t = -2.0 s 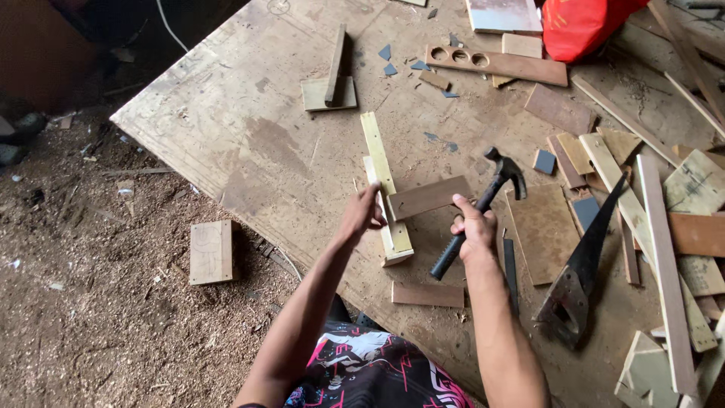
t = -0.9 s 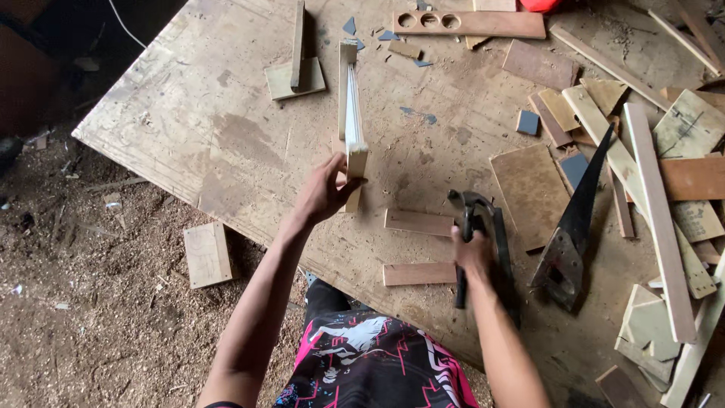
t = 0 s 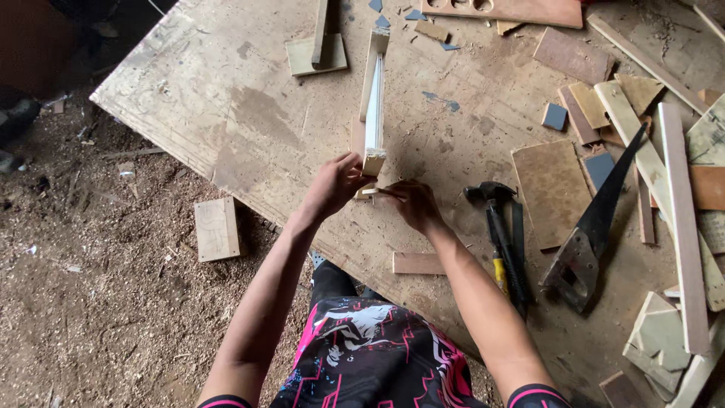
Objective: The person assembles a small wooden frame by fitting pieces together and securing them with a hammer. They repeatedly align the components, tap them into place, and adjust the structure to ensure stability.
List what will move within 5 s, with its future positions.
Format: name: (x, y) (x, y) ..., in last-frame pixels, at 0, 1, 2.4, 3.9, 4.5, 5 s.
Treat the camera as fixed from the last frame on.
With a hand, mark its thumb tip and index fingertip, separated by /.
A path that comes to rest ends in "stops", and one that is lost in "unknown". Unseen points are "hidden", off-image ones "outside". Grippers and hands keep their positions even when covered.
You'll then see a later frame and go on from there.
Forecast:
small wooden frame with plywood panel: (373, 116) (373, 115) (374, 114) (377, 123) (370, 163) (365, 155)
short brown wooden slat: (385, 193) (382, 190) (381, 190) (394, 191) (423, 195) (422, 186)
left hand: (371, 179)/(369, 171) (371, 181)/(367, 173) (372, 180)/(373, 174) (380, 191)/(382, 166) (370, 140)/(361, 140) (371, 152)/(343, 128)
right hand: (393, 197)/(379, 191) (384, 193)/(377, 187) (381, 193)/(374, 189) (395, 193)/(389, 193) (411, 201)/(425, 176) (410, 194)/(423, 180)

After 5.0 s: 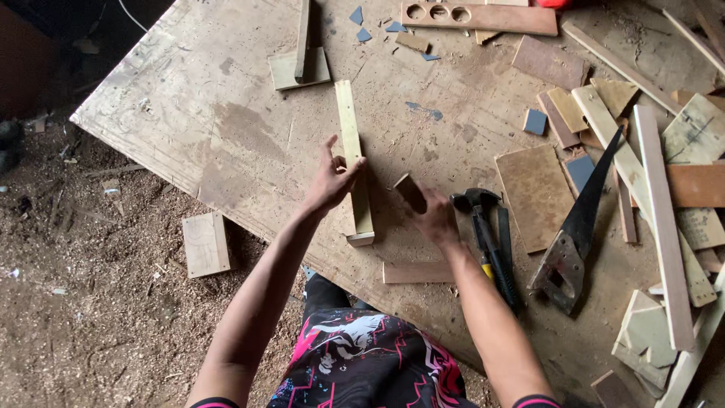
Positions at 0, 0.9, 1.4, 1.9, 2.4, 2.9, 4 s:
short brown wooden slat: (411, 194) (415, 191) (431, 214) stops
black claw hammer: (488, 238) (488, 238) (474, 241) (467, 236) (427, 245) (466, 239) (487, 204)
left hand: (359, 163)/(330, 139) (367, 178)/(345, 145) (350, 177)/(336, 148) (351, 177)/(337, 147) (355, 179)/(341, 147) stops
right hand: (400, 202)/(413, 187) (413, 202)/(420, 182) (475, 266)/(488, 269) (457, 268)/(456, 274) (424, 272)/(426, 275) (435, 270)/(434, 275) (456, 224)/(475, 215)

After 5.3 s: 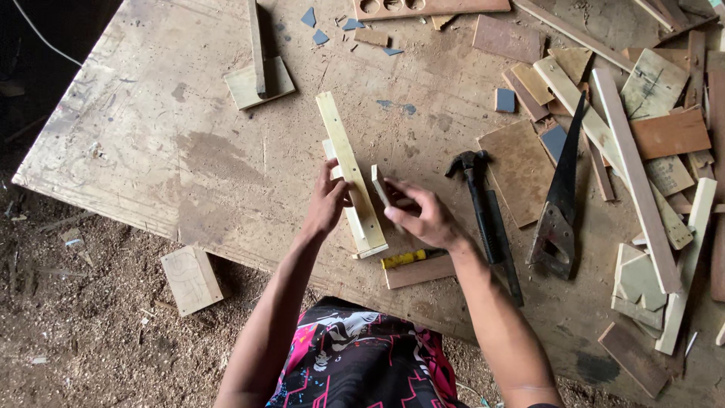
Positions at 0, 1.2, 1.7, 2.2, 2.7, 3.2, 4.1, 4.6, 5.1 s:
small wooden frame with plywood panel: (352, 178) (346, 130) (348, 128) (350, 128) (346, 128) (347, 125) (351, 167) (345, 169) (338, 168)
short brown wooden slat: (384, 189) (370, 214) (369, 204) (369, 204) (368, 203) (368, 202) (397, 212) (396, 193) (392, 195)
left hand: (345, 180)/(339, 160) (355, 190)/(348, 175) (346, 197)/(348, 190) (347, 208)/(347, 185) (349, 207)/(349, 191) (349, 202)/(349, 192) (354, 190)/(356, 173) (348, 174)/(347, 164) (401, 245)/(405, 242)
right hand: (390, 214)/(382, 184) (378, 215)/(374, 209) (376, 201)/(367, 201) (377, 204)/(371, 202) (379, 205)/(373, 203) (366, 208)/(361, 202) (374, 188)/(386, 201) (365, 171)/(375, 181) (361, 174)/(371, 181)

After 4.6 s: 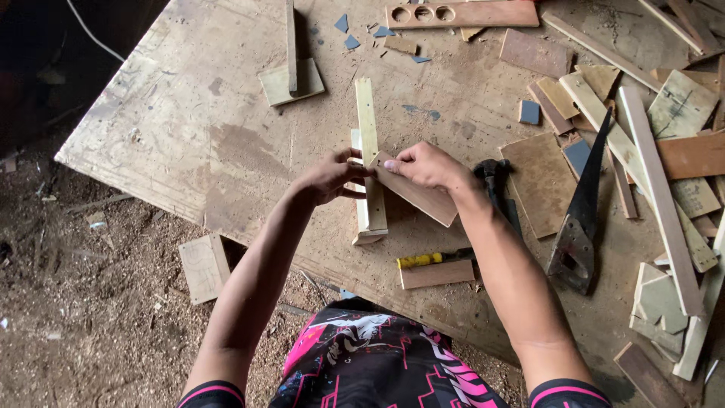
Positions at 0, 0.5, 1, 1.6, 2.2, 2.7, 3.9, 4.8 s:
short brown wooden slat: (415, 189) (411, 190) (411, 186) (405, 181) (404, 181) (401, 185) (398, 189) (394, 186)
black claw hammer: (496, 193) (496, 193) (496, 193) (493, 189) (509, 162) (427, 173) (445, 161) (456, 146)
left hand: (371, 167)/(369, 158) (420, 236)/(422, 236) (418, 192)/(429, 203) (411, 188)/(422, 201) (411, 185)/(423, 197) (411, 184)/(423, 197) (410, 187)/(421, 201) (404, 189)/(417, 202)
right hand: (387, 165)/(395, 176) (383, 167)/(391, 175) (384, 162)/(392, 167) (478, 206)/(490, 217) (506, 190)/(504, 204) (453, 197)/(464, 212) (475, 195)/(467, 194) (480, 184)/(479, 194)

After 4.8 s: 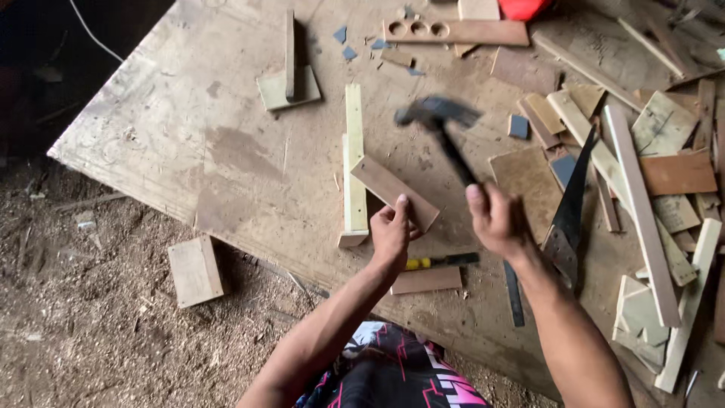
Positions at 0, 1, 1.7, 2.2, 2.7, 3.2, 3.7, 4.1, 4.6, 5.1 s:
small wooden frame with plywood panel: (355, 170) (355, 170) (355, 170) (374, 218) (363, 200) (364, 189) (364, 189) (360, 194) (332, 202) (330, 211)
short brown wooden slat: (394, 193) (399, 193) (397, 193) (342, 178) (322, 150) (322, 141) (322, 141) (334, 142) (366, 152) (359, 144)
black claw hammer: (455, 155) (440, 173) (448, 186) (456, 187) (449, 212) (450, 236) (498, 247) (497, 254) (443, 224) (398, 208)
yellow-handled chisel: (435, 262) (435, 262) (435, 262) (435, 262) (435, 262) (435, 262) (473, 223) (512, 248) stops
left hand: (402, 198)/(413, 211) (404, 202)/(417, 208) (385, 234)/(348, 198) (317, 206)/(320, 186) (304, 175)/(307, 167) (414, 255)/(415, 231) (442, 253)/(448, 248) (414, 230)/(412, 230) (301, 272)/(309, 280) (377, 142)/(344, 119)
right hand: (475, 195)/(473, 205) (428, 212)/(438, 218) (427, 213)/(426, 209) (445, 208)/(437, 208) (438, 232)/(440, 242) (431, 249)/(429, 252) (470, 265)/(465, 265) (470, 268)/(466, 268) (440, 242)/(431, 251) (398, 230)/(395, 239)

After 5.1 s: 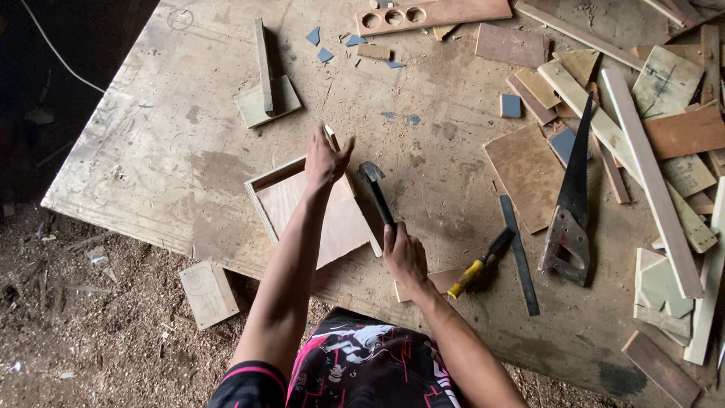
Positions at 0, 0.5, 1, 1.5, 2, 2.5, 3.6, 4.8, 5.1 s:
small wooden frame with plywood panel: (317, 218) (314, 217) (316, 216) (316, 220) (367, 177) (381, 188) (368, 201) (369, 196) (371, 195)
short brown wooden slat: (334, 144) (330, 146) (335, 150) (337, 163) (322, 177) (335, 206) (329, 217) (330, 207) (331, 205)
black claw hammer: (383, 207) (376, 210) (391, 211) (424, 230) (478, 198) (426, 198) (418, 211) (412, 209) (457, 170)
left hand: (356, 137)/(318, 119) (338, 147)/(327, 141) (332, 141)/(329, 144) (295, 161)/(294, 165) (304, 164)/(288, 135) (315, 186)/(298, 158) (332, 238)/(316, 193) (337, 225)/(307, 193) (337, 224)/(308, 197)
right hand: (389, 227)/(389, 235) (384, 232)/(387, 239) (397, 237)/(395, 247) (427, 257)/(427, 269) (472, 227)/(461, 233) (437, 229)/(443, 240) (442, 249)/(442, 256) (426, 237)/(434, 248) (462, 230)/(459, 232)

